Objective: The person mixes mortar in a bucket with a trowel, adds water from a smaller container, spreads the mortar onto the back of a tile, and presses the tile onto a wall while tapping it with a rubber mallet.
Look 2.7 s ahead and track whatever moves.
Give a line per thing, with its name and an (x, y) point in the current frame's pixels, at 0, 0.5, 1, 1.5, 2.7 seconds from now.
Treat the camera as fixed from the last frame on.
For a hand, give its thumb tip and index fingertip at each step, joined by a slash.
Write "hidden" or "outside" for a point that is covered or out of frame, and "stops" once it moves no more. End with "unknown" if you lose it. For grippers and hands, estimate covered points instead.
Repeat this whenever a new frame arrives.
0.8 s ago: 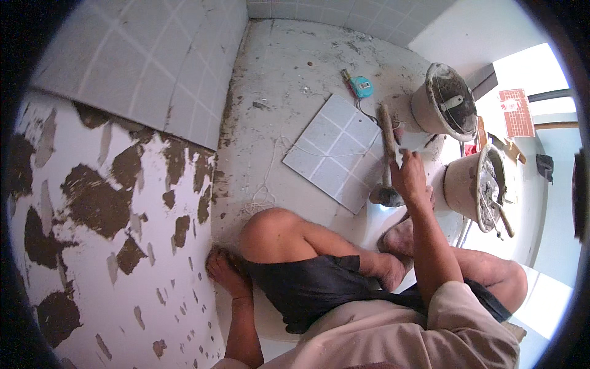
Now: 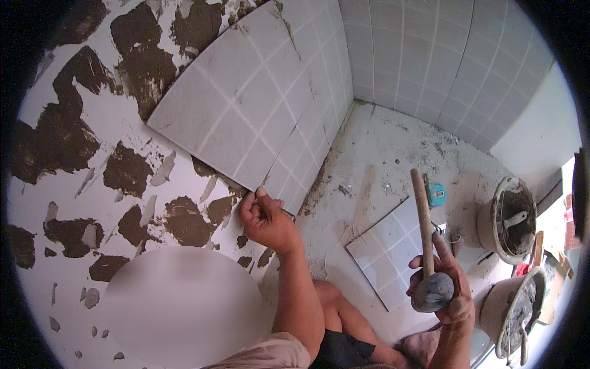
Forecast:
rubber mallet with wooden handle: (427, 249) (426, 179) (404, 115) (397, 98) (388, 123)
right hand: (455, 292)/(433, 234) (487, 197)/(450, 176) (470, 124)/(445, 111) (468, 106)/(443, 98) (459, 132)/(431, 121)

